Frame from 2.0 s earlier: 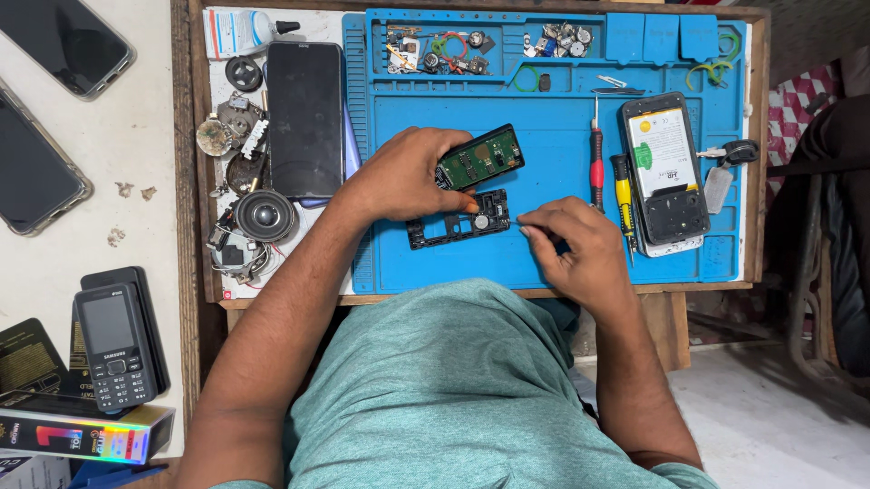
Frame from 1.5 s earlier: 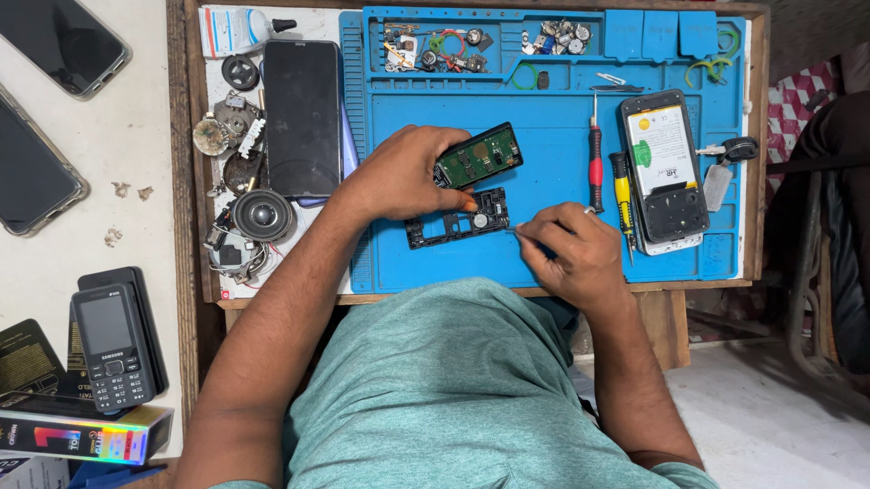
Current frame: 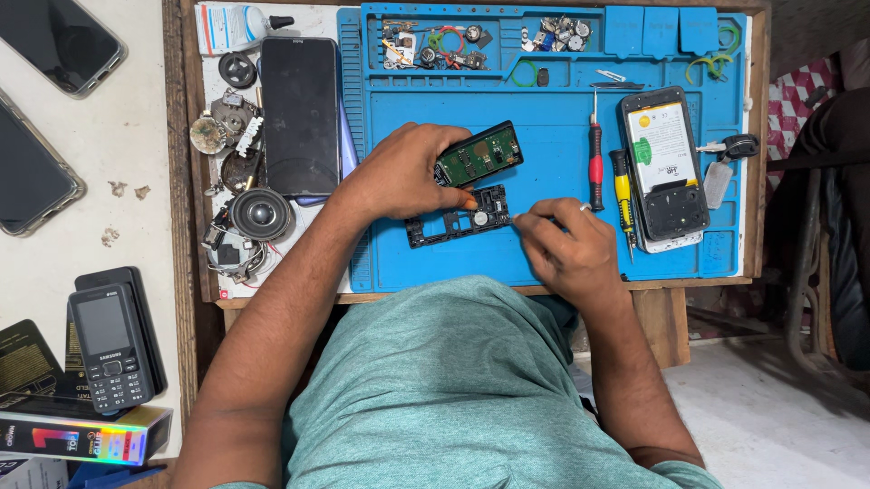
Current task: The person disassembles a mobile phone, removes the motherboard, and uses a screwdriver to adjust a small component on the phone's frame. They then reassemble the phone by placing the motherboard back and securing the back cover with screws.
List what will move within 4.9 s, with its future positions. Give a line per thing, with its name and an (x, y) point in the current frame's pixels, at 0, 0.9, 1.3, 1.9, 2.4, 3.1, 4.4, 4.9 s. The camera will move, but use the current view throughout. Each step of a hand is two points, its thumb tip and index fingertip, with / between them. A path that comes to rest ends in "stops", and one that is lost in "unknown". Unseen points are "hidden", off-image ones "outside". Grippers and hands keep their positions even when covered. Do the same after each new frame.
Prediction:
left hand: (472, 210)/(469, 170) (469, 212)/(468, 170) (461, 204)/(464, 149) (463, 213)/(458, 171) stops
right hand: (521, 227)/(518, 220) (523, 222)/(520, 214) (514, 213)/(511, 203) (517, 222)/(512, 210) (513, 226)/(512, 215) (511, 233)/(510, 225) stops

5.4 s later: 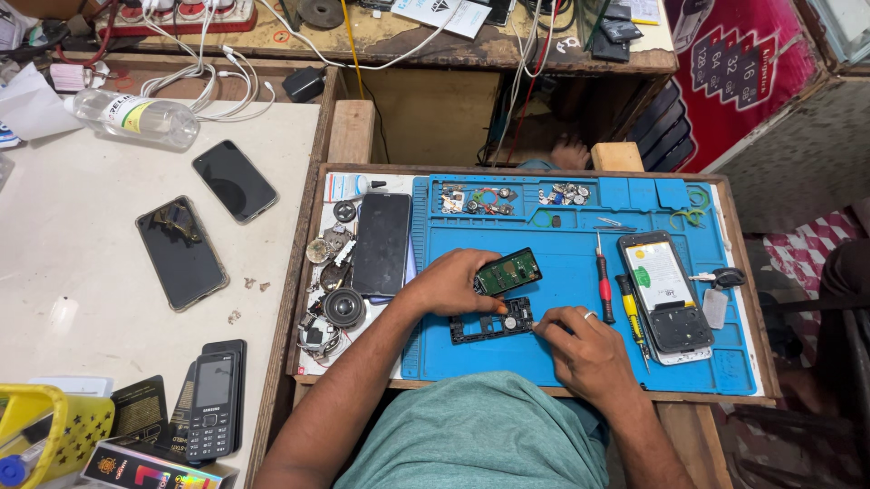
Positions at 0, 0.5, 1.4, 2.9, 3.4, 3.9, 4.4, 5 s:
left hand: (501, 317)/(500, 285) (497, 312)/(498, 276) (499, 307)/(504, 267) (500, 305)/(501, 273) (499, 308)/(500, 277) (501, 308)/(504, 270) stops
right hand: (550, 338)/(538, 329) (546, 330)/(536, 319) (547, 318)/(543, 314) (546, 321)/(542, 314) (538, 319)/(536, 310) (540, 315)/(533, 308) (541, 311)/(530, 309) (533, 312)/(526, 308)

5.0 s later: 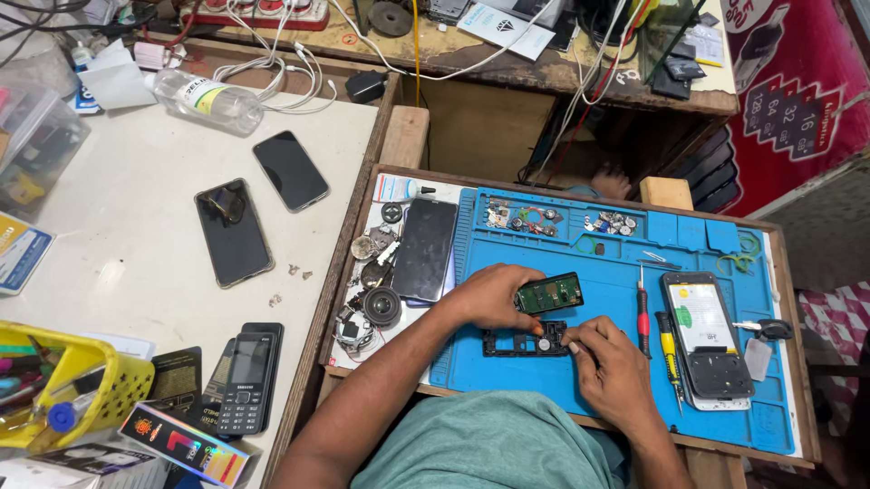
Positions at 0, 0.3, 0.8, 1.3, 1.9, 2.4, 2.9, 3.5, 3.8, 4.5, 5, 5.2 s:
right hand: (574, 344)/(566, 340) (575, 344)/(567, 337) (576, 347)/(565, 339) (573, 347)/(564, 340) (574, 350)/(562, 337) (573, 351)/(563, 338) (576, 358)/(562, 338) (576, 356)/(565, 340) (591, 352)/(587, 342) (597, 353)/(598, 345) (591, 357)/(589, 346) (586, 361)/(586, 348)

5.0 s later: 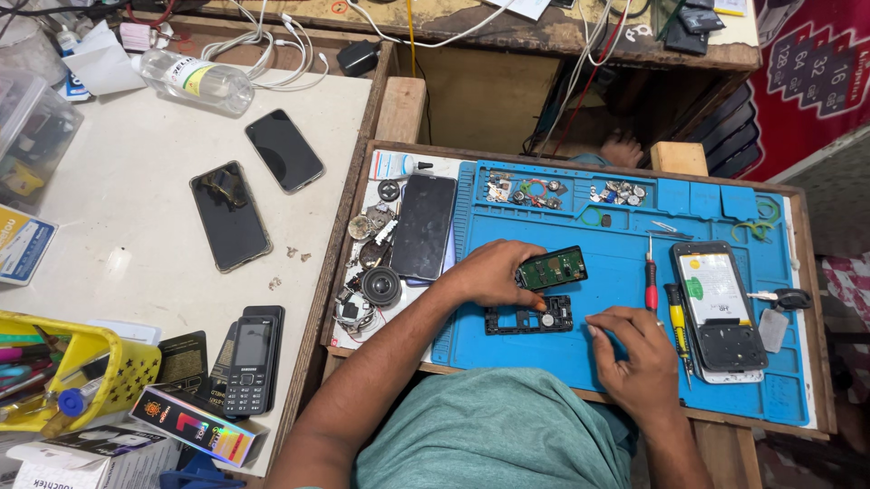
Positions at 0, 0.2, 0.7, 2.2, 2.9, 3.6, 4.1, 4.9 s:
phone body with exposed green circuit board: (552, 269) (554, 274) (555, 270) (554, 268) (555, 268) (551, 269) (542, 242) (544, 237)
black plastic phone frame: (529, 316) (529, 316) (529, 316) (529, 316) (529, 316) (529, 316) (546, 296) (568, 283)
left hand: (539, 314)/(540, 278) (542, 315)/(547, 276) (544, 312)/(547, 276) (543, 311)/(547, 272) (542, 309)/(546, 277) (539, 310)/(542, 279) (554, 284)/(550, 255) (570, 262)/(566, 239)
right hand: (595, 329)/(593, 318) (590, 333)/(590, 320) (585, 326)/(586, 317) (582, 324)/(583, 316) (582, 328)/(584, 318) (578, 328)/(581, 320) (601, 311)/(614, 289) (527, 327)/(615, 233)

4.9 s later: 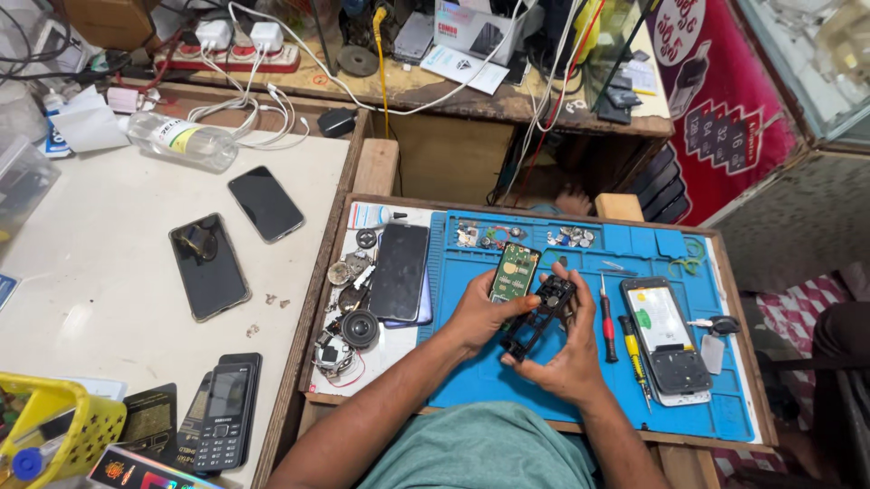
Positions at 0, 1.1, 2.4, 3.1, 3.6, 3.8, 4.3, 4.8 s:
phone body with exposed green circuit board: (514, 277) (477, 299) (493, 297) stops
black plastic phone frame: (537, 318) (552, 311) (556, 310) (552, 311) stops
left hand: (538, 298)/(533, 279) (489, 279)/(493, 280) (515, 290)/(518, 278) (501, 286)/(515, 287) stops
right hand: (503, 360)/(573, 271) (533, 351)/(583, 271) (540, 350)/(586, 265) (536, 353)/(583, 266) stops

